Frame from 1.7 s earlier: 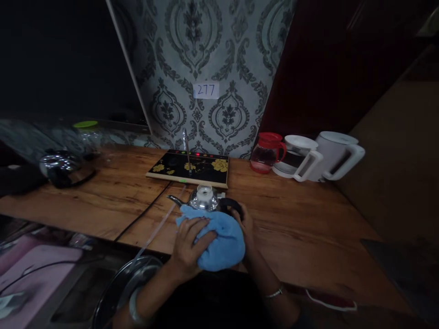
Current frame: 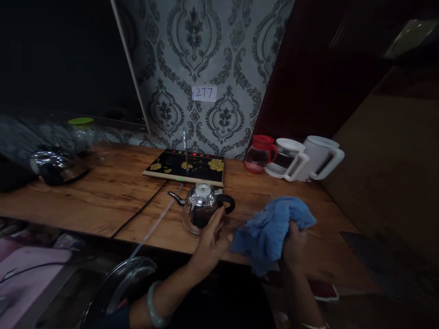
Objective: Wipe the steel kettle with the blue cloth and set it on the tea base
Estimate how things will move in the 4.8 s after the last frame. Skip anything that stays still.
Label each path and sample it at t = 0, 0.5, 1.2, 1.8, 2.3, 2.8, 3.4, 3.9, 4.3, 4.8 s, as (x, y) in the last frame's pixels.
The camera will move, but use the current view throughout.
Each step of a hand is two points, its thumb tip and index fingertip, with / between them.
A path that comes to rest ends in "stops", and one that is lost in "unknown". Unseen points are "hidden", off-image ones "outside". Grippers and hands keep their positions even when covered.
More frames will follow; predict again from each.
blue cloth: (271, 233) (260, 234) (213, 209) (225, 200) (222, 206) (207, 216) (227, 221) (230, 241) (206, 226) (182, 211)
left hand: (229, 232)/(226, 207) (241, 214)/(232, 201) (204, 225)/(204, 242) (195, 222)/(195, 242) (194, 222)/(195, 242) (195, 224)/(197, 237) (194, 227)/(193, 234) (180, 235)/(178, 226) unknown
right hand: (285, 218)/(283, 216) (274, 219)/(271, 216) (212, 202)/(215, 188) (223, 181)/(224, 176) (214, 187)/(213, 191) (208, 221)/(207, 203) (230, 212)/(230, 202) (233, 223)/(231, 217) (191, 246)/(186, 212) (197, 233)/(194, 228)

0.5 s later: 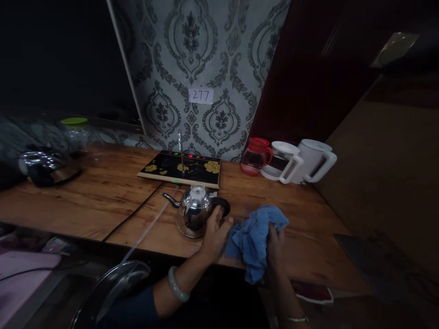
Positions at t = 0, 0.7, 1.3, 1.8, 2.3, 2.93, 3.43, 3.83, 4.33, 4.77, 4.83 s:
blue cloth: (256, 238) (208, 212) (222, 203) (218, 209) (202, 219) (223, 224) (225, 245) (202, 230) (177, 214) (162, 211) (163, 205)
left hand: (236, 217)/(228, 204) (199, 229)/(199, 246) (190, 225)/(190, 245) (189, 225)/(190, 245) (190, 227)/(192, 240) (188, 230)/(188, 237) (174, 238)/(173, 229) unknown
right hand: (270, 222)/(267, 219) (208, 205)/(211, 191) (219, 184)/(221, 179) (210, 189)/(209, 193) (204, 224)/(202, 206) (226, 215)/(226, 205) (228, 226)/(227, 220) (184, 250)/(181, 216) (192, 237)/(189, 231) (189, 237)/(188, 242) (195, 235)/(194, 244)

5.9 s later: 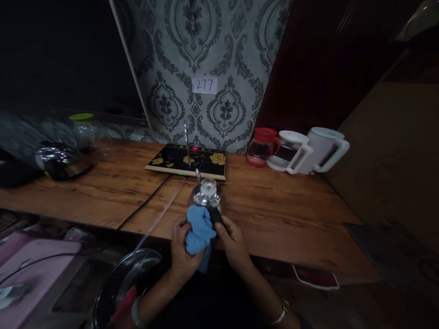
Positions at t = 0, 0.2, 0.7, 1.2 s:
blue cloth: (199, 232) (201, 243) (190, 222) (185, 210)
left hand: (199, 236)/(191, 222) (198, 242)/(190, 224) (191, 211)/(187, 203) (193, 189)/(196, 187)
right hand: (216, 222)/(212, 229) (223, 218)/(220, 225) (225, 217)/(222, 230) (224, 217)/(222, 230)

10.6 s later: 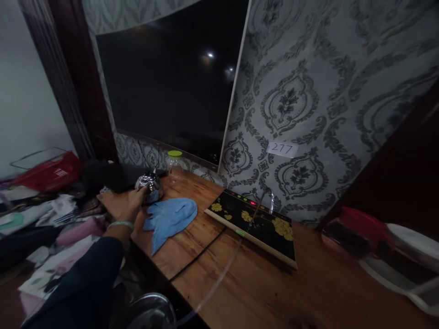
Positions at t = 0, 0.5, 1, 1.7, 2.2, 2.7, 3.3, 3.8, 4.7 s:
shiny steel kettle with black handle: hidden hidden (209, 264) (271, 286) (269, 279) (270, 275) (265, 273) (264, 277) (262, 277)

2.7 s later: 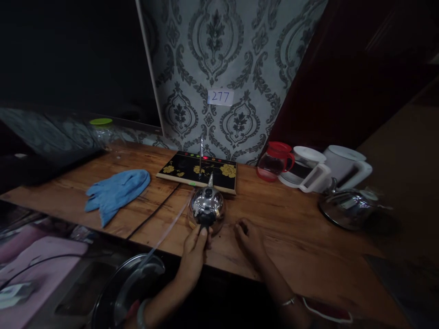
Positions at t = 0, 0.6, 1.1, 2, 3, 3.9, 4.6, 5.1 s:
left hand: (208, 227)/(212, 234) (194, 204)/(191, 192) (199, 223)/(186, 205) (198, 225)/(186, 207) (200, 224)/(184, 206) (197, 224)/(184, 207) (197, 226)/(186, 208) (196, 226)/(186, 209)
right hand: (237, 225)/(236, 231) (223, 228)/(226, 208) (221, 208)/(220, 195) (220, 209)/(218, 200) (222, 211)/(221, 198) (226, 210)/(220, 202) (229, 204)/(224, 197) (230, 203)/(226, 197)

